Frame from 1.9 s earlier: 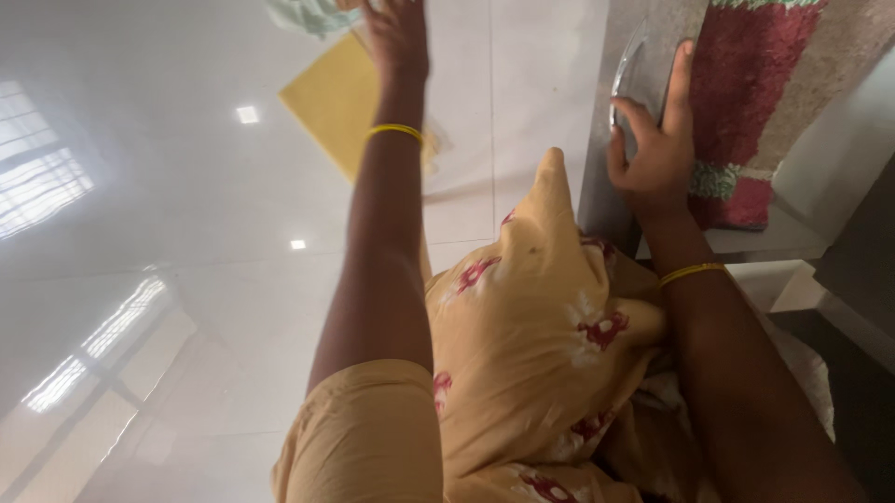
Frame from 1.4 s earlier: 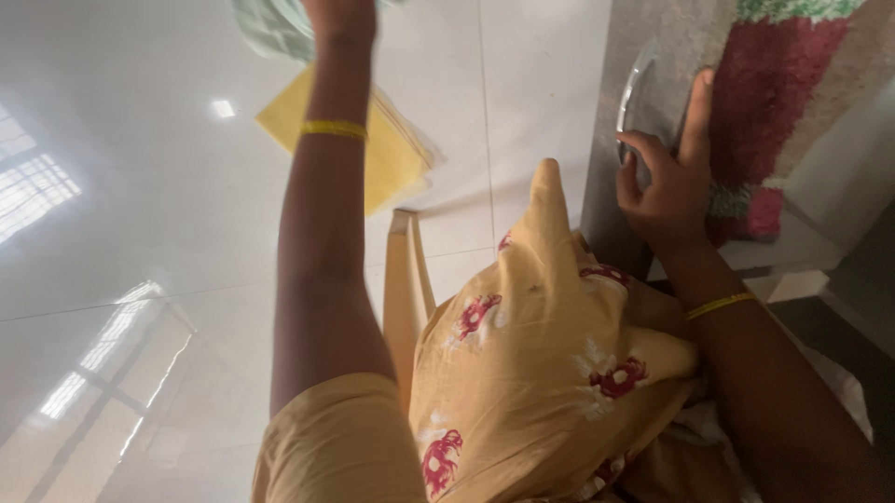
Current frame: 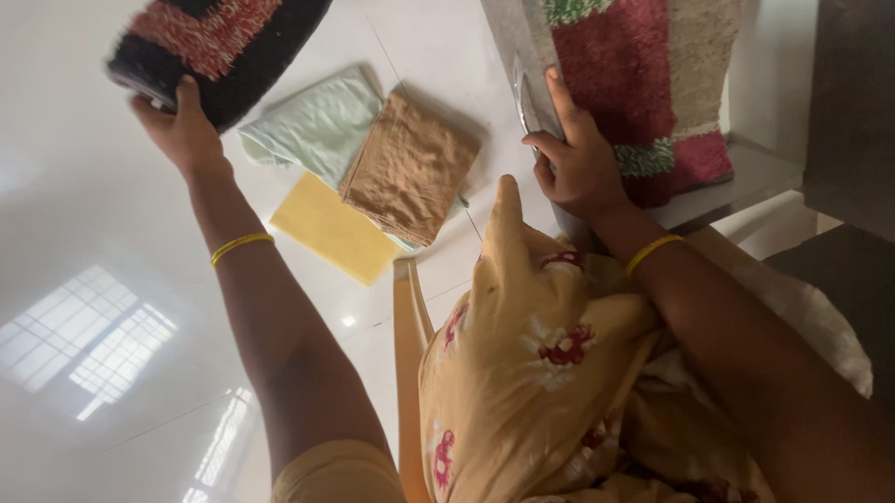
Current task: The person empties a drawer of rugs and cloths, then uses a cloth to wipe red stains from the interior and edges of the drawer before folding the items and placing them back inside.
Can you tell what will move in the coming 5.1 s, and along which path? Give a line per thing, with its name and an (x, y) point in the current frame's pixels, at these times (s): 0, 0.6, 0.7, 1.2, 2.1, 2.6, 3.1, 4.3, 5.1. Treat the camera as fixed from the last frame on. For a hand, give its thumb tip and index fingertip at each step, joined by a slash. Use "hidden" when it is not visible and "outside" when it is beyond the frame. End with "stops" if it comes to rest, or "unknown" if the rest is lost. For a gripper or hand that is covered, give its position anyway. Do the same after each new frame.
black shaggy rug with red pattern: (217, 45) (704, 474) outside (786, 388) (743, 467) (730, 457) (692, 429) (697, 427) (692, 415)
left hand: (187, 80)/(158, 73) (575, 447)/(663, 484) unknown
right hand: (542, 154)/(531, 143) (751, 158)/(715, 84) (817, 214)/(737, 155) outside (757, 447)/outside (736, 475)/(839, 416) (789, 465)/(853, 406) (798, 480)/(859, 417) (795, 477)/(859, 410)

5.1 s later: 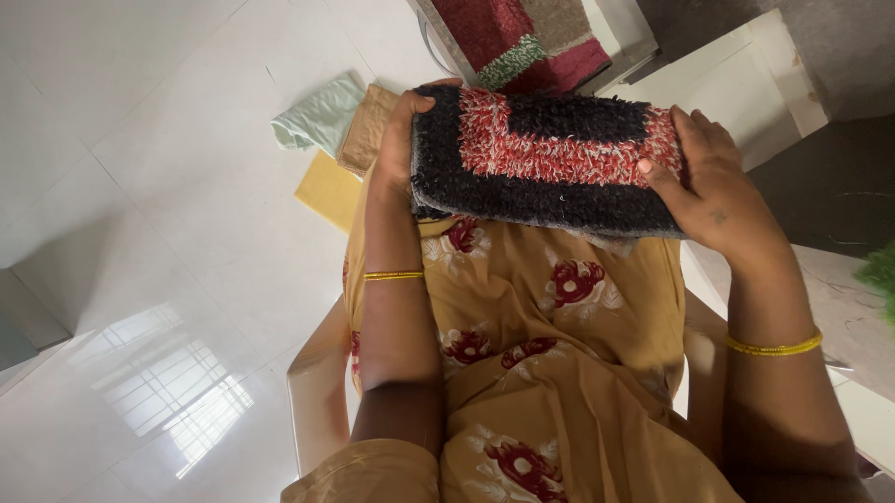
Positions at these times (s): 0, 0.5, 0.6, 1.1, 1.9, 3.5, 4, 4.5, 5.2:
black shaggy rug with red pattern: (548, 161) (558, 161) (560, 157) (586, 129) outside (576, 17) (595, 4) outside outside
left hand: (427, 96)/(460, 81) (446, 115)/(446, 109) (444, 127)/(439, 102) (430, 98)/(428, 89) (528, 63)/(513, 47) (548, 101)/(528, 81) (575, 125)/(550, 107) (567, 107)/(544, 95) (535, 31)/(491, 5)
right hand: (641, 166)/(678, 113) (649, 162)/(701, 104) (653, 160)/(715, 108) (701, 158)/(694, 143) outside (582, 65)/(569, 3) unknown

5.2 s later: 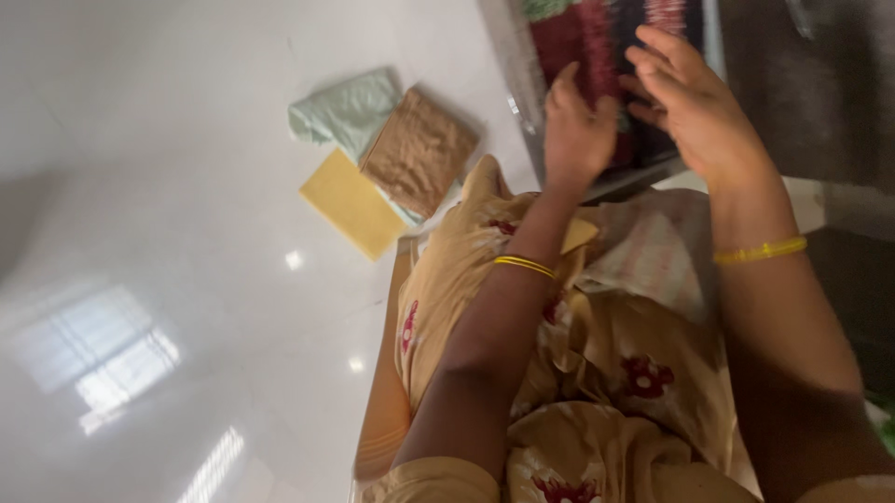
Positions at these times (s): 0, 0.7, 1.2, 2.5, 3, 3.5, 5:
left hand: (607, 97)/(569, 63) (527, 112)/(523, 100) (516, 120)/(531, 99) (524, 120)/(522, 107) (547, 116)/(535, 91) (520, 122)/(515, 106) (495, 128)/(507, 120)
right hand: (648, 70)/(648, 35) (720, 123)/(695, 102) (758, 142)/(703, 111) (682, 155)/(701, 122) (646, 168)/(665, 137) (689, 157)/(697, 135) (658, 152)/(648, 131)

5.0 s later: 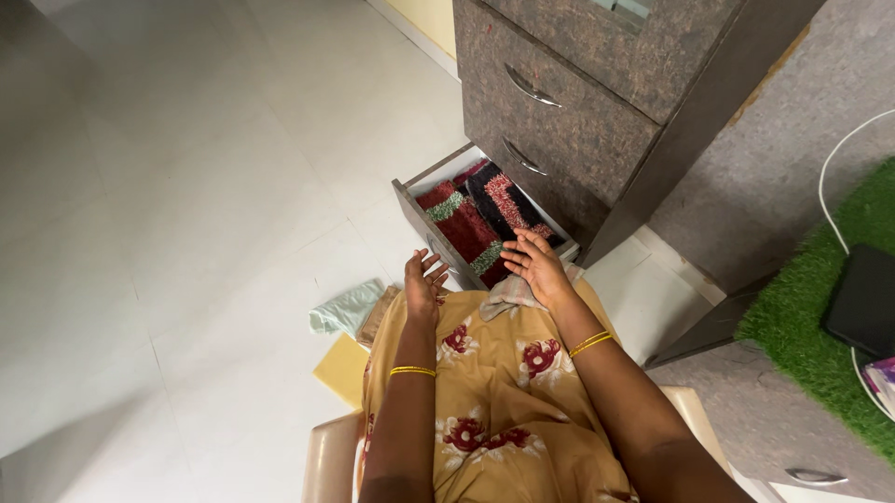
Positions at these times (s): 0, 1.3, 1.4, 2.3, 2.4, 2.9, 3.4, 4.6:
drawer with red rugs inside: (473, 221) (473, 221) (473, 221) (473, 221) (473, 221) (476, 223) (483, 220) (516, 224)
left hand: (415, 254)/(426, 251) (455, 247)/(420, 231) (444, 250)/(406, 235) (448, 196)/(438, 201) (435, 208)/(404, 211) (426, 213)/(419, 223) (439, 207)/(427, 217) (429, 220)/(420, 232)
right hand: (524, 239)/(516, 231) (496, 254)/(520, 211) (494, 256)/(525, 210) (485, 264)/(514, 210) (481, 247)/(516, 196) (454, 255)/(452, 234) (431, 232)/(436, 236) (523, 248)/(524, 219)

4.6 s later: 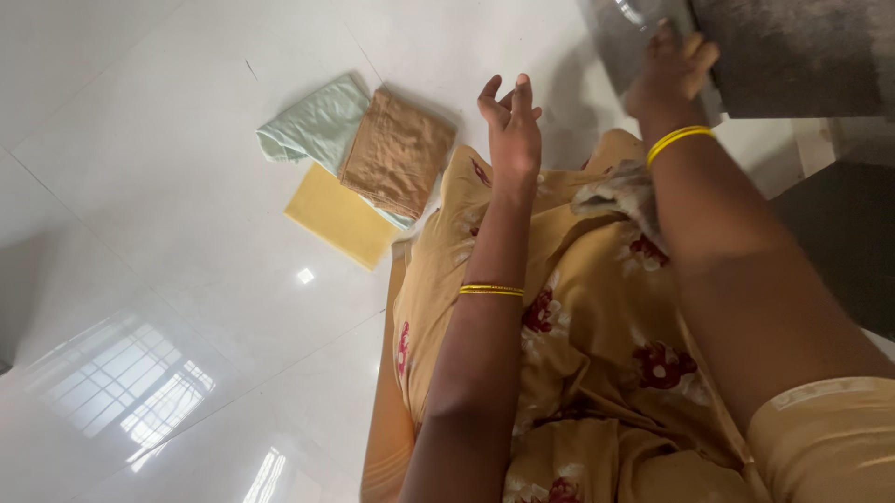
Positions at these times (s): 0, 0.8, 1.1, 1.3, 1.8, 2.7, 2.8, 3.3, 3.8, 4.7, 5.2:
drawer with red-stained white interior: (776, 49) (794, 49) (798, 49) (796, 53) (791, 52) (758, 85) (776, 86) (684, 26) outside outside outside
striped wiping cloth: (618, 196) (618, 196) (618, 196) (618, 196) (618, 196) (618, 196) (618, 196) (618, 196) (618, 196) (659, 170) (826, 162)
left hand: (521, 79)/(495, 83) (564, 98)/(550, 94) (559, 99)/(545, 95) (559, 98)/(543, 95) (558, 98)/(544, 94) (554, 94)/(538, 87) (555, 92)/(539, 84) (582, 97)/(551, 68) (577, 104)/(532, 58) (587, 107)/(513, 38) (657, 163)/(629, 98)

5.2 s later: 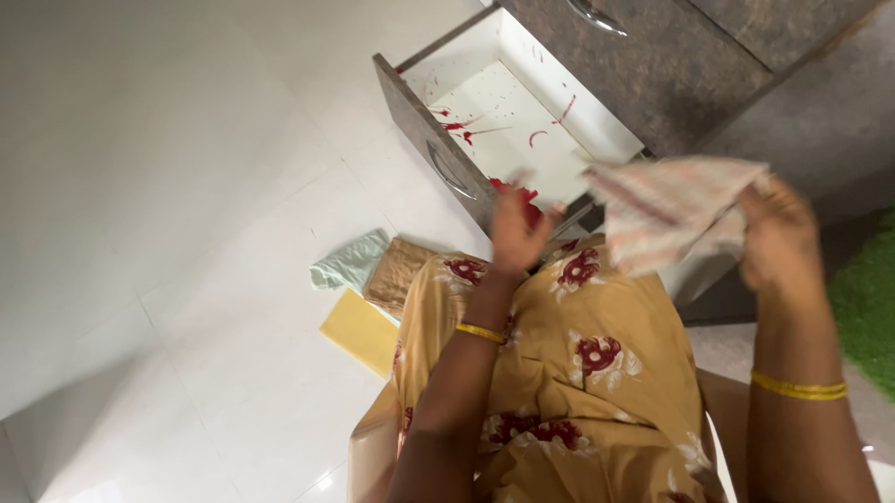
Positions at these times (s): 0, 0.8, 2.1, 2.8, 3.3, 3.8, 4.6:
striped wiping cloth: (671, 210) (591, 203) (566, 168) (549, 156) (538, 148) (570, 213) (515, 146)
left hand: (554, 211)/(527, 177) (616, 245)/(623, 217) (486, 168)/(431, 142) (475, 164)/(422, 135) (475, 171)/(424, 143) (488, 176)/(431, 149) (468, 154)/(421, 141)
right hand: (740, 185)/(729, 178) (650, 199)/(606, 211) (513, 170)/(525, 141) unknown

